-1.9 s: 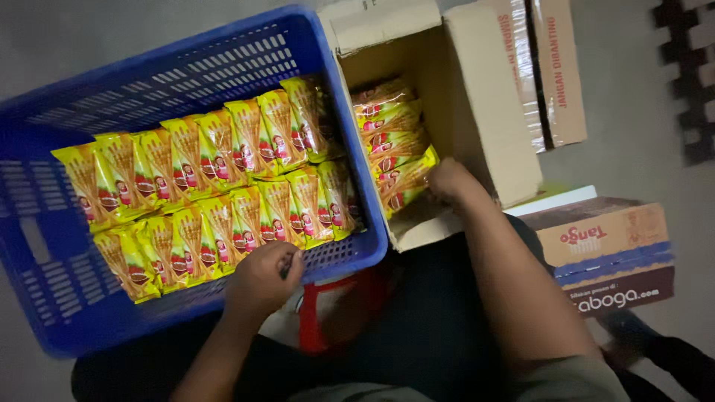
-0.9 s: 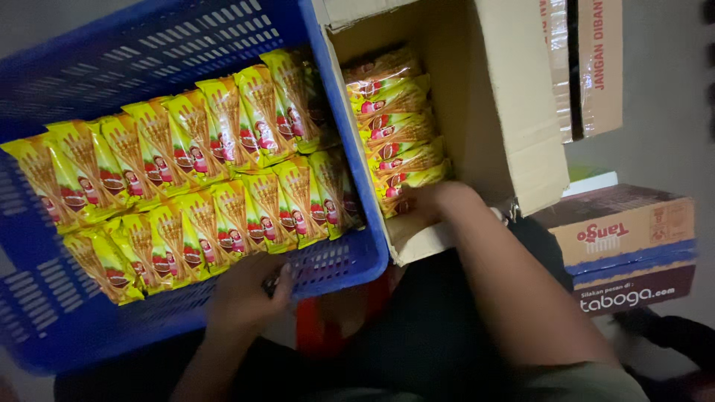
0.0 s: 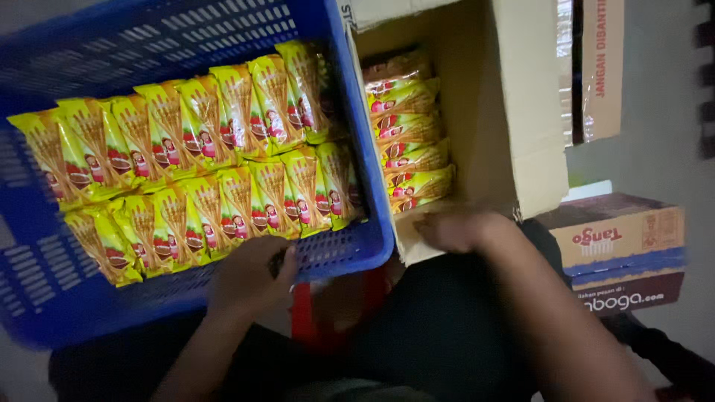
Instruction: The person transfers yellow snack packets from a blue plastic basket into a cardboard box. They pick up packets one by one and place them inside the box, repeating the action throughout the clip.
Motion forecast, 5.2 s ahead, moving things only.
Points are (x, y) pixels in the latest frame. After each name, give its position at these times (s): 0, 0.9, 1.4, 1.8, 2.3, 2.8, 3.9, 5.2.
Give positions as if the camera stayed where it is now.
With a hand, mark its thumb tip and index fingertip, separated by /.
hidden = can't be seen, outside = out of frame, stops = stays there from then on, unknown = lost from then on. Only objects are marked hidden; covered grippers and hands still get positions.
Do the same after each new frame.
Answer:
blue plastic basket: (184, 162) (184, 162) (158, 161) (205, 148) (239, 134) (334, 127) (160, 171) (160, 171)
yellow snack packet: (103, 246) (103, 246) (103, 246) (103, 246) (94, 229) (190, 179) (340, 257) (396, 68)
left hand: (296, 254)/(291, 250) (287, 255)/(287, 255) (288, 257)/(284, 257) (268, 276)/(274, 273) (110, 244)/(109, 241) (202, 221)/(200, 215) (288, 319)/(295, 284) (315, 277)/(304, 254)
right hand: (421, 238)/(428, 238) (411, 187)/(406, 165) (356, 195)/(381, 159) (376, 180)/(389, 156) (379, 184)/(397, 168) (470, 195)/(488, 187) (361, 247)/(359, 253) (394, 74)/(383, 85)

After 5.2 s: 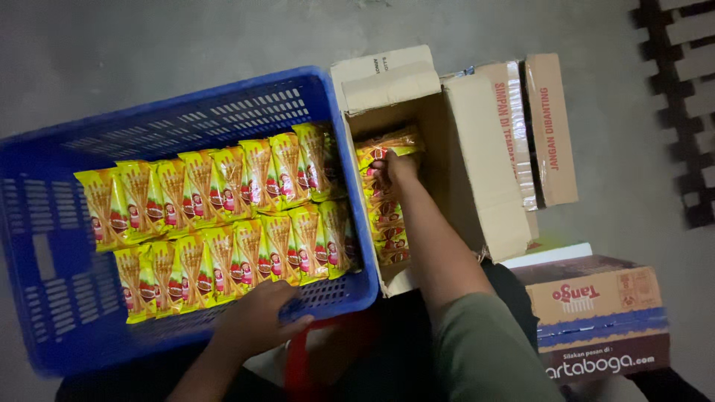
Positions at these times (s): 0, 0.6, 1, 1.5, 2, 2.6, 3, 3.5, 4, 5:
blue plastic basket: (190, 221) (190, 221) (190, 221) (183, 226) (214, 215) (262, 198) (265, 204) (273, 195) (201, 214) (199, 213)
yellow snack packet: (389, 150) (388, 152) (386, 150) (387, 148) (401, 139) stops
yellow snack packet: (103, 208) (103, 208) (103, 208) (103, 208) (103, 208) (103, 208) (62, 231) (88, 205) (224, 265) (477, 218)
left hand: (310, 325)/(302, 303) (310, 325)/(300, 305) (310, 327)/(299, 308) (311, 327)/(296, 307) (311, 331)/(292, 314) (230, 271)/(240, 274) (141, 239)/(131, 245) (146, 226)/(151, 221) (208, 283)/(214, 273) (337, 354)/(337, 308)
right hand: (388, 154)/(379, 162) (365, 158)/(362, 154) (397, 145)/(383, 155) (376, 153)/(373, 150) (390, 201)/(390, 197) (408, 200)/(413, 202) (416, 204)/(420, 204) (427, 192)/(441, 176) (394, 225)/(389, 216) (489, 222)/(485, 221)

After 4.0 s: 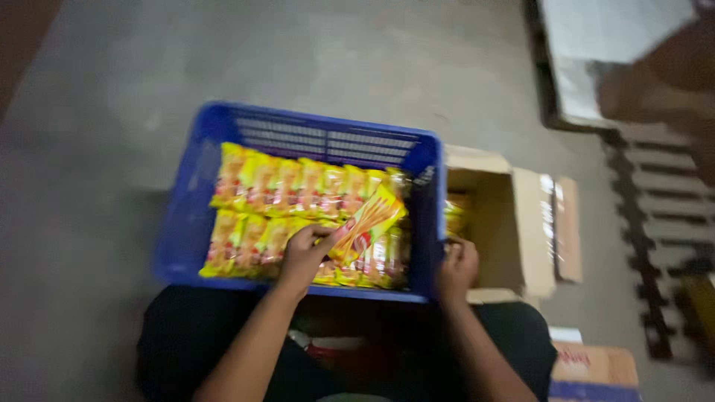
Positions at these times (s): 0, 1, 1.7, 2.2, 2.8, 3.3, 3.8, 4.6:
yellow snack packet: (366, 224) (505, 260) (449, 217) (445, 219) (446, 215) (446, 221) (448, 219) (453, 224)
left hand: (342, 236)/(335, 236) (399, 329)/(402, 297) (390, 317)/(387, 294) (387, 318)/(386, 294) (389, 320)/(388, 296) (384, 320)/(385, 295) (388, 313)/(386, 293) (391, 305)/(389, 299)
right hand: (453, 251)/(449, 245) (521, 267)/(514, 270) (456, 224)/(455, 227) (446, 220)/(443, 231) (429, 219)/(466, 223) (453, 228)/(442, 234) (445, 230)/(443, 242) (445, 234)/(443, 240)

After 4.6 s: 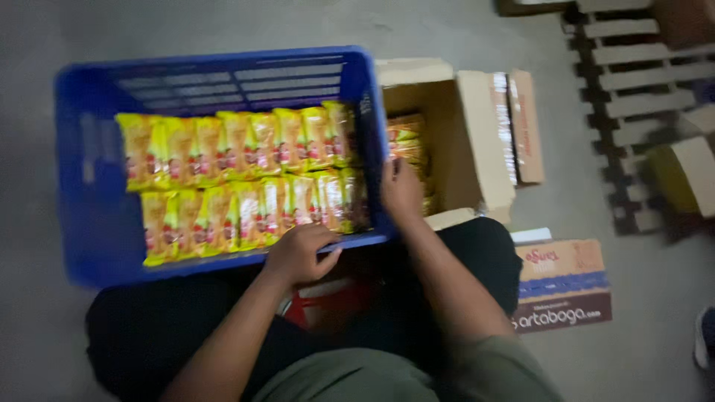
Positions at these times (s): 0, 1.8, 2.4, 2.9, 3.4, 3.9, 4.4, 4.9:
blue plastic basket: (226, 168) (383, 217) (218, 169) (237, 164) stops
yellow snack packet: (141, 151) (284, 154) (299, 203) (393, 221) (418, 166) (406, 176) stops
left hand: (341, 254)/(339, 248) (265, 172)/(265, 174) (249, 237)/(251, 243) (334, 258)/(340, 246) (340, 247)/(335, 242) (336, 244)/(334, 241) stops
right hand: (390, 165)/(391, 171) (503, 276)/(510, 282) (342, 225)/(321, 223) (429, 208)/(422, 220) (435, 163)/(435, 171) (411, 182)/(410, 184) (392, 187)/(399, 190) (402, 177)/(410, 187)

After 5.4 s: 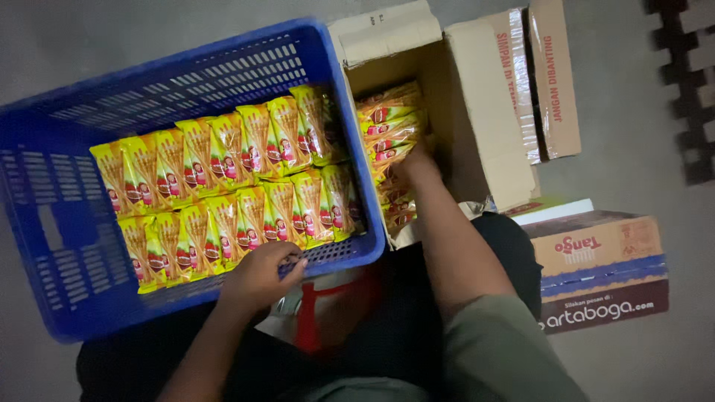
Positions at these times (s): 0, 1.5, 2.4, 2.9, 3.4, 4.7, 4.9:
blue plastic basket: (190, 184) (351, 182) (329, 192) (318, 197) (187, 175) stops
yellow snack packet: (109, 179) (109, 179) (375, 165) (206, 164) (304, 218) (398, 166) (401, 164)
left hand: (302, 269)/(300, 264) (306, 217)/(313, 218) (350, 196)/(354, 193) (191, 215)/(195, 209) (234, 268)/(228, 262) (314, 261)/(311, 258) (317, 259)/(312, 257)
right hand: (391, 165)/(409, 148) (505, 226)/(510, 226) unknown

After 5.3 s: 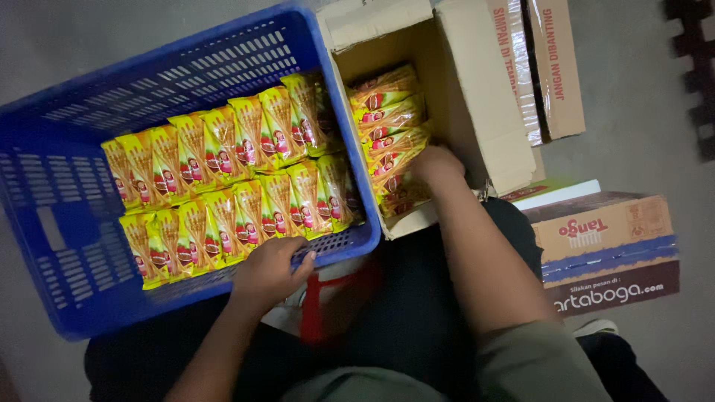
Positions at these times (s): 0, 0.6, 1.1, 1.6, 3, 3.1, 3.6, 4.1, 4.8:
open cardboard box: (409, 121) (409, 121) (409, 121) (403, 101) (405, 111) (406, 110) (422, 117) (427, 115) (431, 113)
right hand: (412, 175)/(428, 168) (385, 195)/(405, 190) (384, 192)/(393, 186) (412, 204)/(407, 200) (443, 214)/(433, 212) (448, 211)/(446, 212) (442, 229)/(446, 229) (453, 217)/(448, 217) (399, 192)/(388, 184)

